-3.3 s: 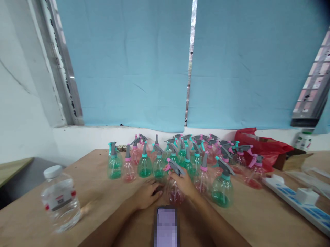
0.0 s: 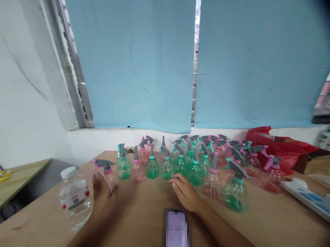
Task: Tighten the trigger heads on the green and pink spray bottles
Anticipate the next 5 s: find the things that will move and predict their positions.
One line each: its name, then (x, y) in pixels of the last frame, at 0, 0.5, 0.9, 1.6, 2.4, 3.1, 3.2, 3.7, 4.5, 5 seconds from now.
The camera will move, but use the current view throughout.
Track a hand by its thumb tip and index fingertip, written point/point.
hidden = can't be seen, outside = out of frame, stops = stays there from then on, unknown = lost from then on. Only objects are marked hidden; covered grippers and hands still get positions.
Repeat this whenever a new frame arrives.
green spray bottle: (124, 166) (124, 166) (127, 167) (130, 153) (171, 184) (184, 188) (184, 187) (187, 188) (187, 191) (187, 192)
left hand: (118, 181)/(97, 172) (137, 154)/(134, 145) (126, 155)/(124, 154) (130, 142)/(130, 141) (168, 162)/(169, 161) (183, 179)/(178, 157) (183, 177)/(177, 157) (167, 177)/(166, 174) (167, 197)/(171, 193) (169, 197)/(172, 193)
right hand: (174, 184)/(167, 183) (174, 185)/(168, 185) (173, 187)/(167, 186) (173, 186)/(167, 187) (172, 187)/(173, 168) (177, 180)/(176, 176) (177, 177)/(177, 174) (181, 180)/(175, 173) (181, 178)/(174, 172) (180, 178)/(178, 176)

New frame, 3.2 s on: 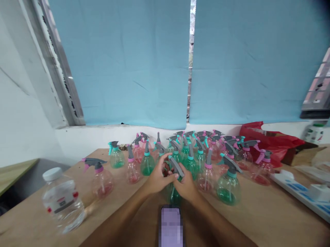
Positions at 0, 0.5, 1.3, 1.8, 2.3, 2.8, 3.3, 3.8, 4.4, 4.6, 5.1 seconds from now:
left hand: (177, 175)/(171, 155) (161, 175)/(161, 172) (162, 194)/(166, 190) stops

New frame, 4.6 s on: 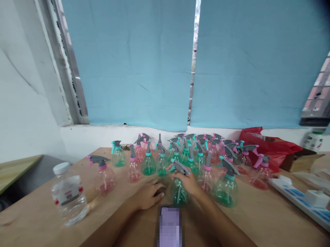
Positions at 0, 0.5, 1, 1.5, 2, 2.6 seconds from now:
green spray bottle: (180, 187) (180, 187) (180, 187) (168, 185) (156, 179) (141, 186)
left hand: (163, 195)/(166, 190) (163, 195)/(166, 190) (163, 195)/(166, 190) (158, 183)/(163, 176) (162, 181)/(157, 172) (145, 174)/(147, 172)
right hand: (173, 173)/(169, 170) (173, 173)/(169, 170) (174, 172)/(171, 169) (169, 180)/(167, 171) (164, 185)/(160, 170) (163, 190)/(154, 185)

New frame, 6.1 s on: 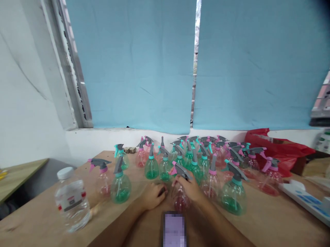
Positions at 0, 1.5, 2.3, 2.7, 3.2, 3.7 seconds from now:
left hand: (165, 192)/(166, 193) (164, 194)/(166, 195) (163, 193)/(166, 194) (163, 194)/(165, 194) (163, 193)/(165, 194) (163, 183)/(167, 182)

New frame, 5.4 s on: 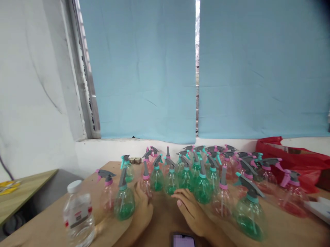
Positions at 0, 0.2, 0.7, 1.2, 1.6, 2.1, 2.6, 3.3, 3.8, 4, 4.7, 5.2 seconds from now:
green spray bottle: (157, 176) (157, 176) (158, 177) (158, 157) (175, 178) (187, 197) (194, 198) (193, 208) stops
right hand: (179, 201)/(170, 196) (179, 202)/(171, 196) (179, 203)/(171, 198) (180, 203)/(172, 196) (189, 198)/(185, 184) (183, 194)/(189, 175) (190, 190)/(188, 173) (186, 192)/(181, 190) stops

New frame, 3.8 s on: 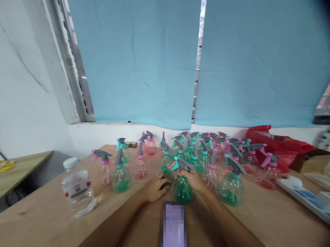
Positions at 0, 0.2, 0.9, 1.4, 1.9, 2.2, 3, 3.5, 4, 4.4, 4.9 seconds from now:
green spray bottle: (183, 184) (183, 184) (183, 183) (183, 183) (183, 183) (183, 184) (169, 178) (159, 172) (153, 167) (153, 165) (151, 162)
left hand: (168, 188)/(172, 185) (168, 188)/(171, 185) (168, 188)/(171, 185) (168, 188)/(171, 184) (168, 188)/(172, 185) (168, 188)/(172, 185) (159, 172)/(163, 173) (163, 171)/(158, 164) (157, 166)/(157, 165) (158, 169)/(158, 158) (157, 168)/(156, 158)
right hand: (179, 173)/(173, 169) (178, 172)/(173, 169) (178, 172)/(174, 169) (179, 172)/(173, 169) (179, 172)/(175, 172) (178, 171)/(174, 170) (172, 176)/(172, 165) (168, 183)/(163, 168) (171, 176)/(167, 165) (165, 164)/(169, 151) (164, 158)/(166, 154)

